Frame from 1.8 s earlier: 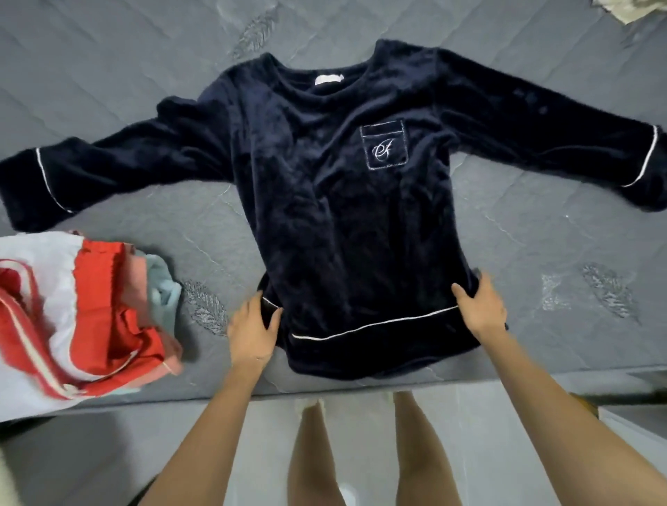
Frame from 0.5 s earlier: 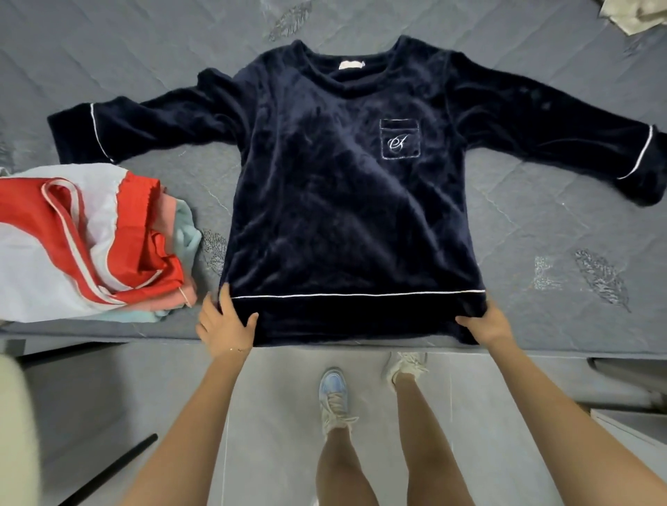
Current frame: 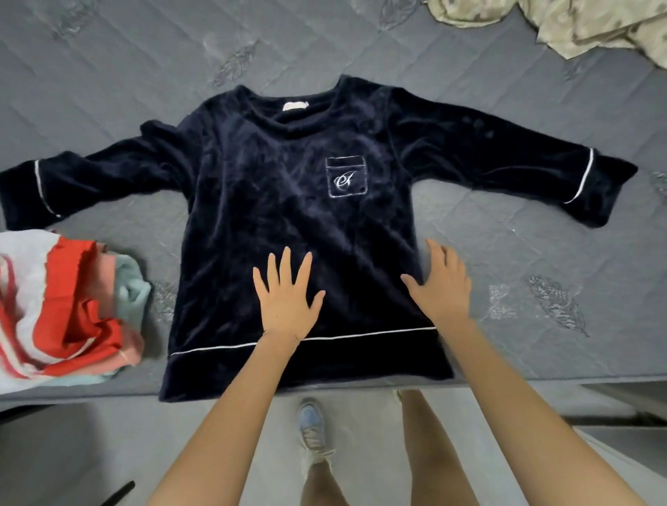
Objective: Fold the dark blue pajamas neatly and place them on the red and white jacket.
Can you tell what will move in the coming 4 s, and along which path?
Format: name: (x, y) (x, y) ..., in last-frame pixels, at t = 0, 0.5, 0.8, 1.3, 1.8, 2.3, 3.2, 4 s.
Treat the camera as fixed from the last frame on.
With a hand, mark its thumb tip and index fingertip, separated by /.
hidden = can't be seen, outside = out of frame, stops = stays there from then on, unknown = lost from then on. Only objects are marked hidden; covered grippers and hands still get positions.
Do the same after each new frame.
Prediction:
dark blue velvet pajama top: (304, 240) (304, 240) (304, 240) (316, 204) (304, 218) (295, 221) (273, 200) (287, 213)
left hand: (322, 289)/(306, 252) (459, 204)/(452, 168) (488, 184)/(475, 155) (485, 177)/(472, 156) (425, 138)/(426, 133) (231, 129)/(230, 121) (113, 160)/(106, 149) (37, 205)/(28, 223)
right hand: (405, 273)/(433, 238) (520, 199)/(550, 167) (551, 187)/(586, 160) (574, 175)/(634, 178) (429, 137)/(457, 116) (251, 149)/(252, 121) (202, 171)/(215, 141) (195, 170)/(218, 150)

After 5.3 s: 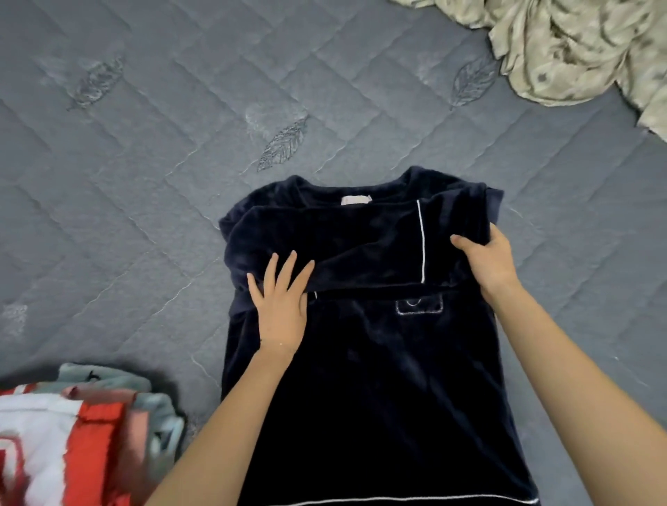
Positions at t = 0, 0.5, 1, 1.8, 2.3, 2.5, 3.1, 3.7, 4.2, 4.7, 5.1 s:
dark blue velvet pajama top: (365, 339) (360, 340) (360, 340) (367, 343) (365, 367) (368, 369) (350, 296) (359, 256) (356, 252) stops
left hand: (298, 294)/(308, 260) (338, 282)/(318, 251) (362, 356)/(339, 307) outside/(224, 479) outside (309, 476)/(310, 495) (208, 250)/(213, 255) (203, 174)/(204, 177) (314, 222)/(303, 193) (368, 257)/(361, 219) (357, 246)/(358, 224)
right hand: (453, 234)/(458, 222) (428, 269)/(434, 238) (406, 374)/(425, 325) outside/(533, 476) outside (427, 486)/(433, 486) (485, 252)/(479, 252) (495, 170)/(493, 167) (427, 209)/(448, 183) (470, 229)/(480, 227) (479, 220)/(478, 210)

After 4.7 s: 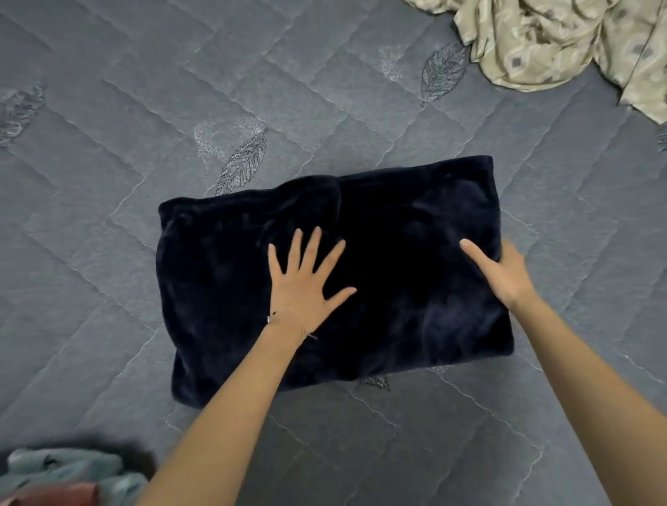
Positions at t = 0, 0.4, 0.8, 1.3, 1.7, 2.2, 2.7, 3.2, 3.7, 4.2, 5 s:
dark blue velvet pajama top: (336, 276) (338, 281) (305, 283) (232, 297) (227, 301) (224, 300) (249, 308) (298, 401) (300, 421) (290, 425) outside
left hand: (351, 286)/(338, 242) (337, 278)/(334, 250) (327, 314)/(337, 297) (185, 338)/(161, 320) (164, 357)/(150, 336) (228, 354)/(206, 315) (178, 374)/(170, 398) (205, 398)/(212, 392) (204, 442)/(206, 424) (217, 473)/(225, 421) outside
right hand: (460, 241)/(469, 236) (469, 234)/(466, 220) (384, 248)/(389, 214) (196, 315)/(173, 288) (219, 303)/(229, 253) (248, 253)/(287, 196) (279, 278)/(297, 253) outside/(344, 466) (375, 455)/(414, 363) (325, 437)/(346, 378) unknown

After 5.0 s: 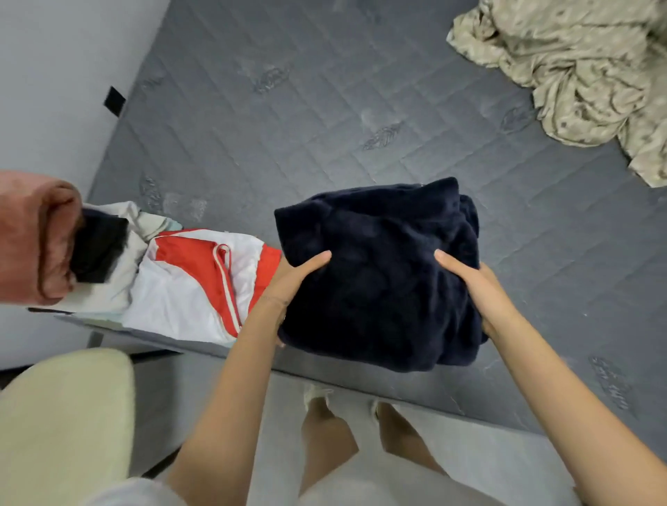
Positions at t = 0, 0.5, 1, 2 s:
dark blue velvet pajama top: (379, 276) (185, 274) (172, 265) (170, 278)
left hand: (333, 254)/(326, 241) (130, 239)/(141, 227) (133, 236)/(136, 236) (138, 258)/(109, 248)
right hand: (434, 252)/(433, 247) (233, 256)/(249, 250) (198, 253)/(214, 249) (207, 269)/(236, 259)

